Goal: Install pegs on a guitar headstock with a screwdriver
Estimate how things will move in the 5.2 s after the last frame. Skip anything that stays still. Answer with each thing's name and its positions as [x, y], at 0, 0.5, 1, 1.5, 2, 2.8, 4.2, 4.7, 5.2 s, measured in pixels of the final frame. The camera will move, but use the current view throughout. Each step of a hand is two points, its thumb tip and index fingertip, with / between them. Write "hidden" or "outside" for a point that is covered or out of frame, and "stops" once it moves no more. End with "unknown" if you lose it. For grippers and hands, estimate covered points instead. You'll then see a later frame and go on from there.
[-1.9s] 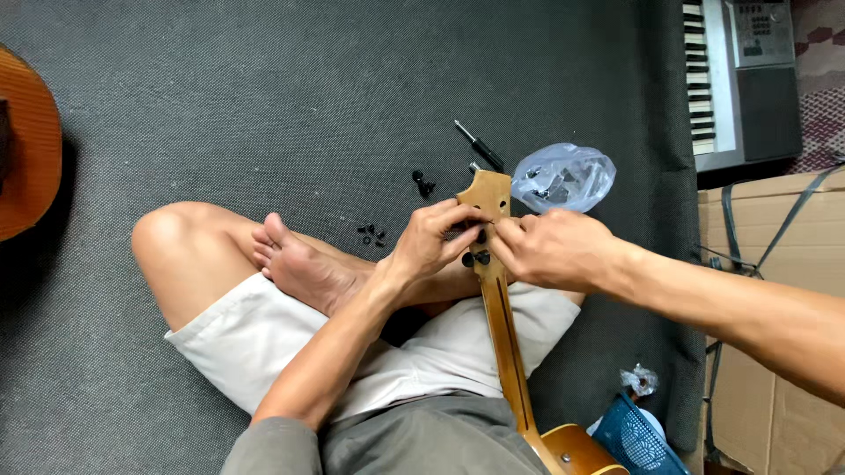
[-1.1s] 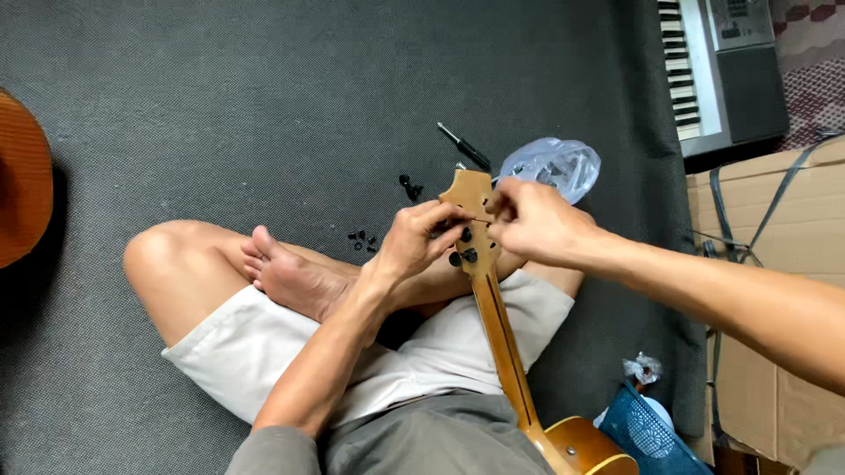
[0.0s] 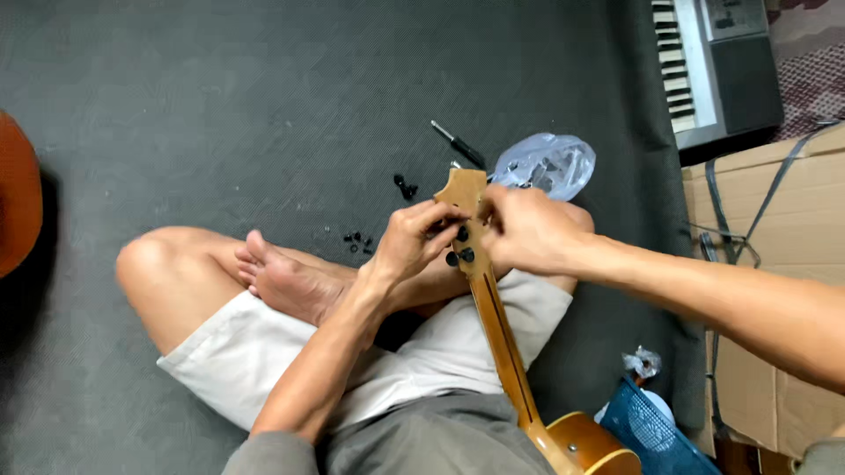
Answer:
wooden acoustic guitar: [499, 334] [501, 336] [497, 332] [490, 322] [479, 326] [457, 328] [470, 306] stops
small red-handled screwdriver: [494, 226] [481, 231] [490, 220] [546, 193] [533, 204] [531, 202] [538, 218] [535, 208] [445, 168]
left hand: [461, 225]/[465, 217] [453, 216]/[462, 198] [456, 214]/[465, 197] [447, 216]/[441, 216] [444, 207]/[441, 224] [440, 241]/[434, 240] [364, 237]/[368, 236] [392, 174]/[386, 175] [414, 176]/[410, 171]
right hand: [482, 235]/[481, 222] [499, 244]/[483, 230] [493, 232]/[485, 223] [549, 196]/[540, 181] [532, 197]/[523, 187] [529, 194]/[518, 187] [540, 202]/[533, 199] [540, 198]/[529, 196] [426, 168]/[421, 162]

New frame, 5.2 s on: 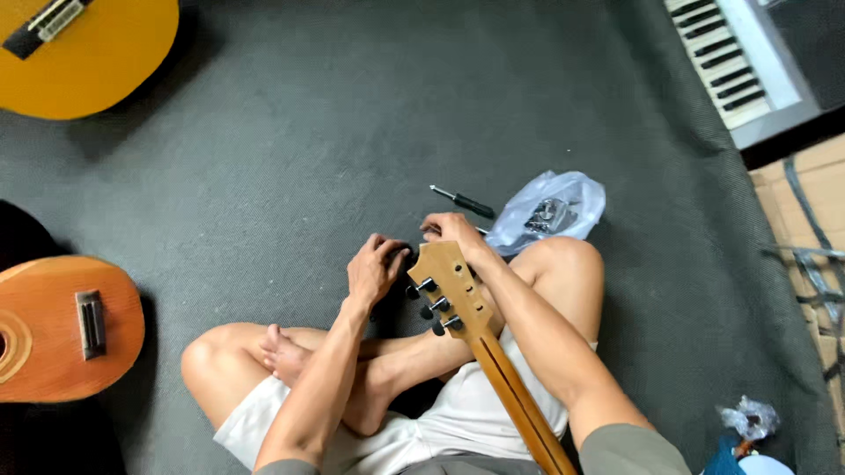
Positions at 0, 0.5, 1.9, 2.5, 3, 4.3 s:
small red-handled screwdriver: [446, 231] [442, 232] [441, 226] [441, 235] [434, 224] [412, 217]
black tuning peg: [403, 252] [407, 237] [403, 235] [408, 239] [409, 241] [392, 236]
left hand: [407, 252]/[404, 246] [400, 238]/[400, 237] [403, 241]/[398, 224] [408, 242]/[406, 230] [408, 244]/[405, 232] [392, 236]/[387, 227]
right hand: [427, 235]/[422, 230] [415, 240]/[409, 223] [417, 236]/[416, 229] [417, 250]/[417, 237] [417, 242]/[420, 246] [396, 236]/[398, 236]

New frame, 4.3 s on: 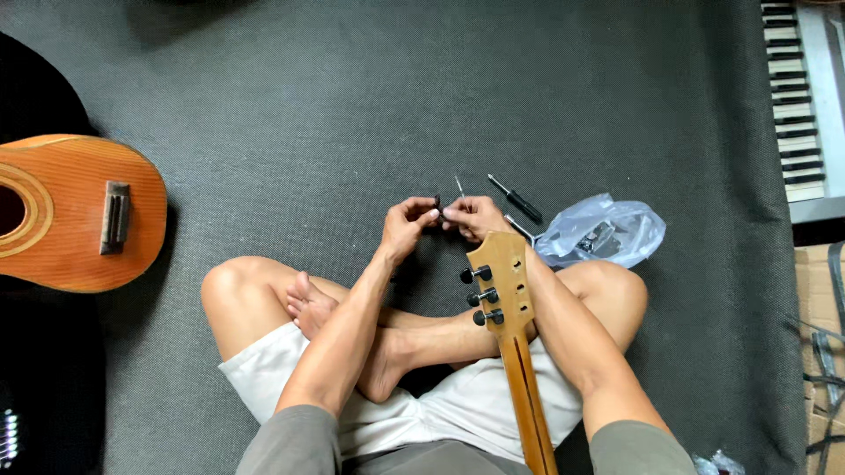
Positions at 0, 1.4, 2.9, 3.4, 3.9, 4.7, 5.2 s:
wooden acoustic guitar: [518, 362] [518, 362] [518, 362] [520, 368] [522, 374] [529, 380] [542, 381]
small red-handled screwdriver: [463, 198] [460, 198] [615, 212] [560, 265] [556, 273] [605, 261] [630, 238]
black tuning peg: [440, 211] [440, 213] [570, 225] [520, 257] [516, 261] stops
left hand: [438, 211]/[435, 201] [435, 210]/[434, 200] [441, 203]/[444, 199] [481, 232]/[495, 226] [504, 258]/[496, 235] [513, 272]/[502, 233] [518, 275]/[508, 237]
right hand: [443, 212]/[444, 213] [445, 216]/[447, 217] [584, 212]/[580, 223] [532, 256]/[526, 257] [522, 257]/[523, 250] [584, 252]/[589, 236] [601, 228]/[602, 220]

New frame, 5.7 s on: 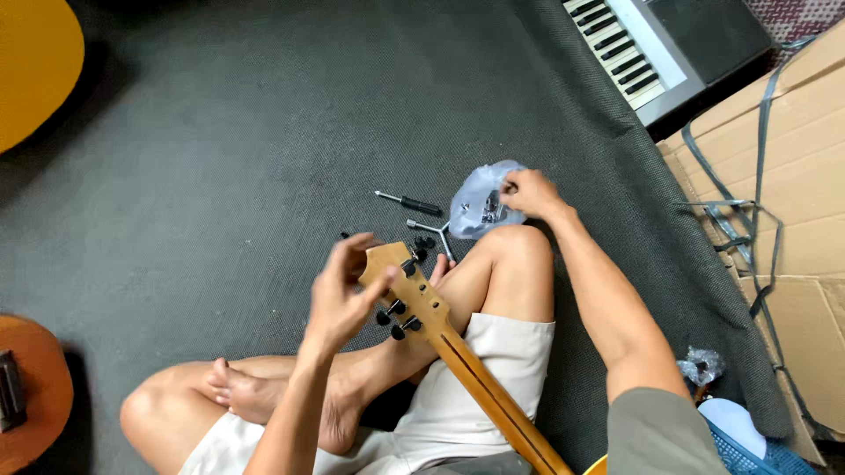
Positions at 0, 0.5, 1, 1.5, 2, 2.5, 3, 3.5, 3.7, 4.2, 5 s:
wooden acoustic guitar: [459, 359] [437, 372] [437, 372] [437, 372] [437, 372] [437, 372] [437, 372] [448, 397] [447, 394] [444, 393] [437, 395]
small red-handled screwdriver: [528, 193] [452, 393] [441, 370] [429, 377] [422, 378] [432, 368] [446, 334] [447, 290] [445, 292] [437, 293] [429, 288]
tiny metal screw: hidden [416, 378] [374, 373] [383, 365] [383, 363] [400, 341] [415, 313] [409, 280] [409, 282] [403, 284] [409, 278]
left hand: [397, 271]/[371, 234] [411, 378]/[415, 371] [365, 364]/[372, 370] [369, 365]/[378, 370] [372, 365]/[378, 364] [397, 347]/[404, 342] [402, 330]/[408, 331] [386, 260]/[383, 241] [398, 273]/[386, 242] [401, 283]/[384, 243] [404, 280]/[384, 246]
right hand: [498, 198]/[502, 190] [416, 378]/[418, 378] [428, 371]/[397, 344] [428, 384]/[406, 373] [432, 377]/[407, 374] [430, 380]/[405, 343] [441, 337]/[406, 310] [451, 294]/[417, 279] [450, 300]/[416, 283] [446, 301]/[415, 284] [446, 306]/[423, 287]

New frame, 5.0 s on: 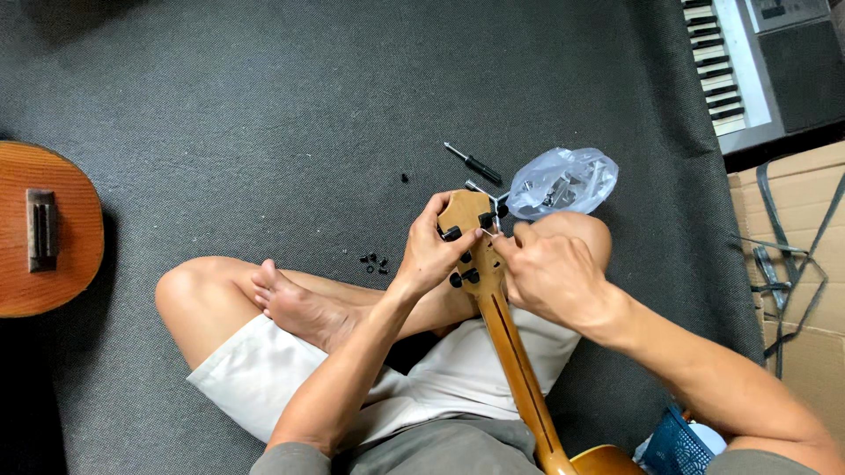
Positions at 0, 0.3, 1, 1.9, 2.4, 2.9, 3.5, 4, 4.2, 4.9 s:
right hand: [518, 264]/[495, 241] [516, 251]/[509, 240] [508, 237]/[508, 236] [513, 251]/[528, 247] [510, 252]/[523, 240] [513, 255]/[522, 245] [520, 247]/[533, 243] [519, 252]/[532, 248] [516, 253]/[532, 247] [522, 260]/[517, 255]

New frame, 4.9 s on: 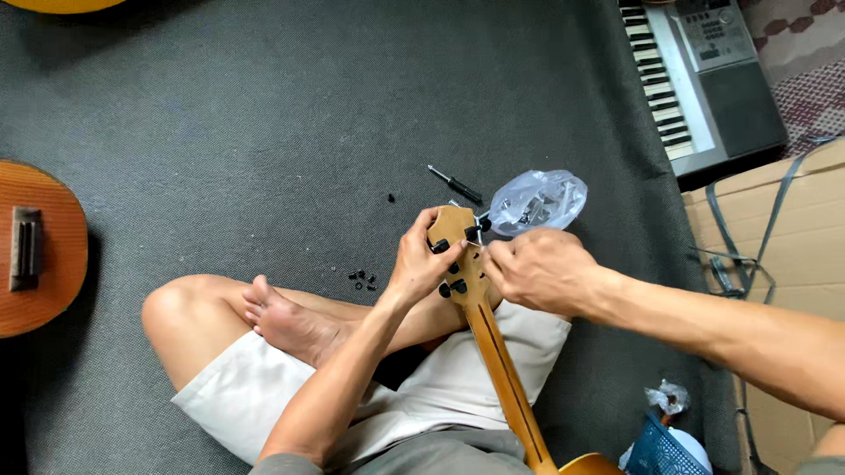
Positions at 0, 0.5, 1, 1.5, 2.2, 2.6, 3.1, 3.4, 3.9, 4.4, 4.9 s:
right hand: [509, 268]/[504, 263] [508, 268]/[497, 264] [504, 273]/[496, 257] [506, 256]/[509, 258] [497, 262]/[501, 263] [507, 274]/[498, 262] [495, 260]/[500, 237] [513, 268]/[495, 257] [511, 269]/[491, 259] [498, 258]/[491, 248] [508, 261]/[503, 257]

